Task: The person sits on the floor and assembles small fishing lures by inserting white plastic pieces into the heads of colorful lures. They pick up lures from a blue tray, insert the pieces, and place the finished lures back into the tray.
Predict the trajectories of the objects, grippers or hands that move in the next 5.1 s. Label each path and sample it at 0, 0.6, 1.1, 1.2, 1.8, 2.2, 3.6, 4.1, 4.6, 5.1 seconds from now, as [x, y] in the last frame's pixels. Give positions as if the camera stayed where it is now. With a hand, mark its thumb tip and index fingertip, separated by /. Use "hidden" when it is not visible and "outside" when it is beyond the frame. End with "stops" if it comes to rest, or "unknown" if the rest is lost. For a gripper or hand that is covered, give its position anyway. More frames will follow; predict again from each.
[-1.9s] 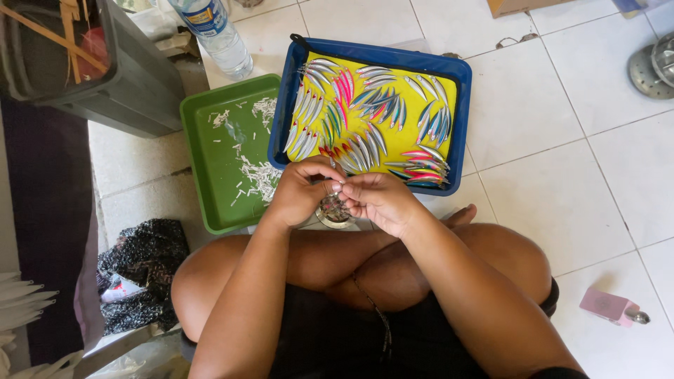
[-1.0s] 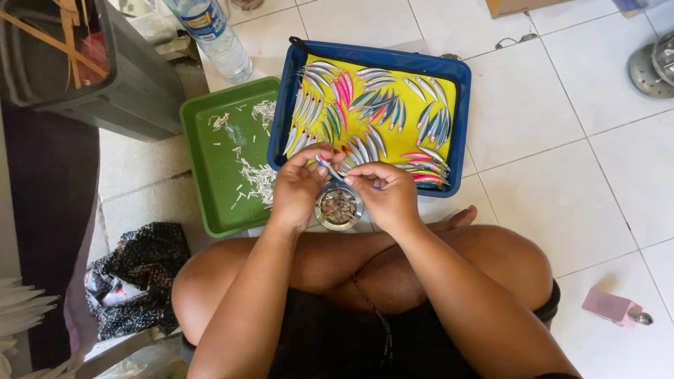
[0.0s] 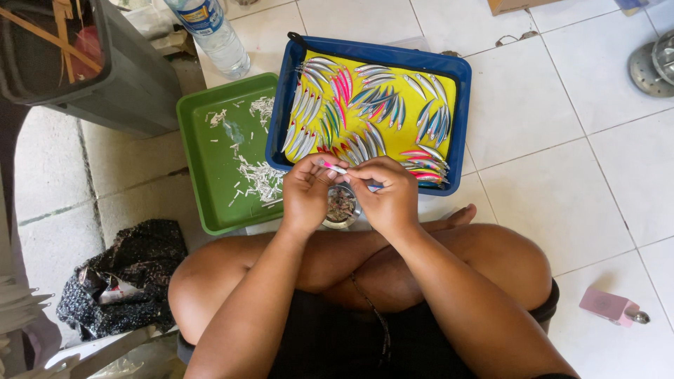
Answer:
blue and silver lure with pink throat: [337, 168] [338, 165] [332, 163] [331, 163] [336, 170] [337, 173] [372, 132] [383, 124] [393, 117] [402, 111]
blue and silver lure with pink throat: [425, 112] [425, 112] [425, 112] [425, 112] [425, 112] [425, 112] hidden hidden hidden [395, 137]
left hand: [334, 168]/[336, 162] [345, 174]/[339, 151] [339, 168]/[333, 149] [338, 167]/[333, 148] [337, 168]/[336, 148] [340, 176]/[342, 156] [343, 167]/[338, 156] [264, 149]/[263, 139] [210, 123]/[216, 117] [258, 184]/[256, 186]
right hand: [349, 174]/[348, 172] [350, 170]/[349, 173] [346, 170]/[343, 170] [346, 170]/[342, 171] [348, 173]/[347, 172] [345, 180]/[347, 179] [376, 136]/[377, 131] [405, 108]/[404, 105] [425, 111]/[414, 115] [399, 143]/[416, 131]

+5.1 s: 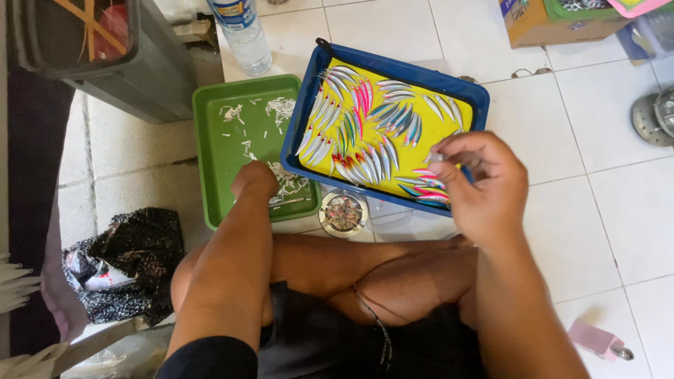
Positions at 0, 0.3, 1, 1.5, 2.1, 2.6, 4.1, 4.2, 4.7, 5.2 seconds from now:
blue and silver lure with pink throat: [435, 158] [394, 186] [377, 174] [358, 174] [360, 192] [351, 207] [326, 189] [328, 189] [342, 195] [346, 200]
left hand: [267, 183]/[263, 185] [258, 178]/[259, 185] [248, 174]/[258, 178] [339, 174]/[339, 167] [362, 189]/[359, 182] [359, 190]/[358, 186] [331, 169]/[331, 165] [331, 170]/[333, 166] [345, 178]/[347, 176] [356, 181]/[355, 178]
right hand: [429, 162]/[447, 153] [396, 189]/[406, 182] [378, 182]/[389, 174] [364, 190]/[376, 177] [368, 185]/[368, 181] [370, 184]/[364, 187] [358, 213]/[356, 216] [362, 212]/[348, 215] [355, 189]/[355, 174] [366, 182]/[357, 178]

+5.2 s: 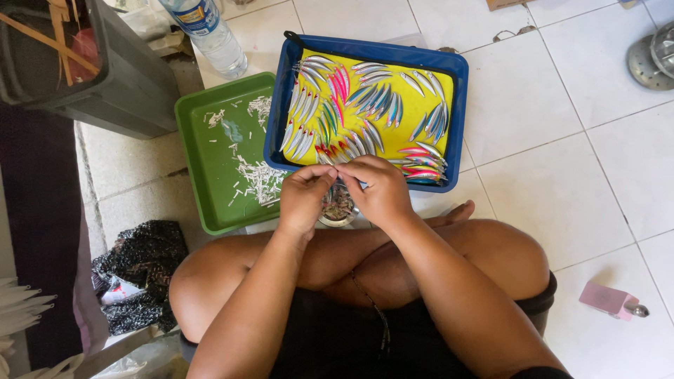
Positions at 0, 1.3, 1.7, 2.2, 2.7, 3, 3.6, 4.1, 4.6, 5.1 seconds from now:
blue and silver lure with pink throat: [332, 191] [317, 166] [327, 164] [327, 165] [324, 164] [323, 164] [325, 164] [322, 164] stops
left hand: [337, 171]/[336, 168] [318, 168]/[315, 150] [322, 166]/[323, 156] [326, 167]/[327, 156] [333, 169]/[327, 153] [333, 170]/[327, 151] [333, 172]/[326, 150] [331, 167]/[324, 148] [331, 167]/[323, 147] [317, 160]/[317, 137]
right hand: [344, 170]/[333, 167] [341, 168]/[343, 160] [341, 169]/[342, 163] [341, 167]/[340, 164] [341, 166]/[337, 167] [343, 166]/[338, 167] [343, 165]/[338, 168] [339, 168]/[334, 167] [341, 168]/[332, 170] [349, 194]/[343, 206]

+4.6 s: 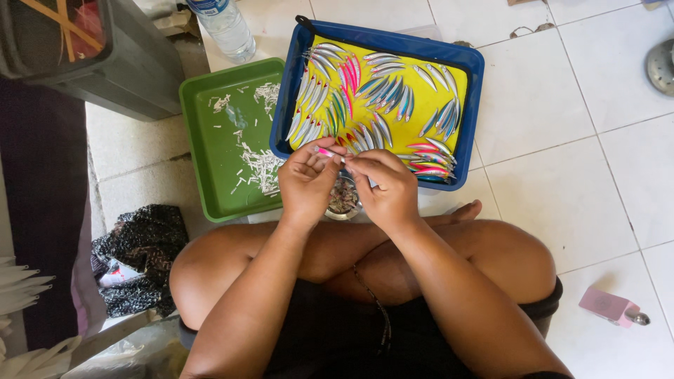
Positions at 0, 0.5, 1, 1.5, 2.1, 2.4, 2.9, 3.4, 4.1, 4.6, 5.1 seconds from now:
blue and silver lure with pink throat: [331, 154] [329, 158] [330, 163] [345, 165] [397, 137] [417, 110] hidden hidden [420, 101] stops
blue and silver lure: [430, 123] [430, 123] [430, 123] [430, 123] hidden hidden hidden [412, 104] [401, 138] [385, 141] [346, 183]
left hand: [340, 159]/[333, 138] [326, 151]/[327, 127] [329, 158]/[334, 133] [348, 169]/[352, 146] [360, 170]/[347, 142] [339, 159]/[337, 145] [314, 148]/[314, 135] [235, 125]/[239, 123] [265, 172]/[262, 175] [249, 162]/[251, 165] [341, 165]/[336, 156]
right hand: [352, 161]/[343, 162] [357, 187]/[350, 200] [344, 190]/[338, 186] [347, 171]/[341, 183] [408, 127]/[406, 124] [426, 103]/[426, 98] [427, 122]/[416, 121] [418, 110]/[410, 98] [398, 146]/[404, 137] [382, 149]/[386, 140] [349, 171]/[342, 172]

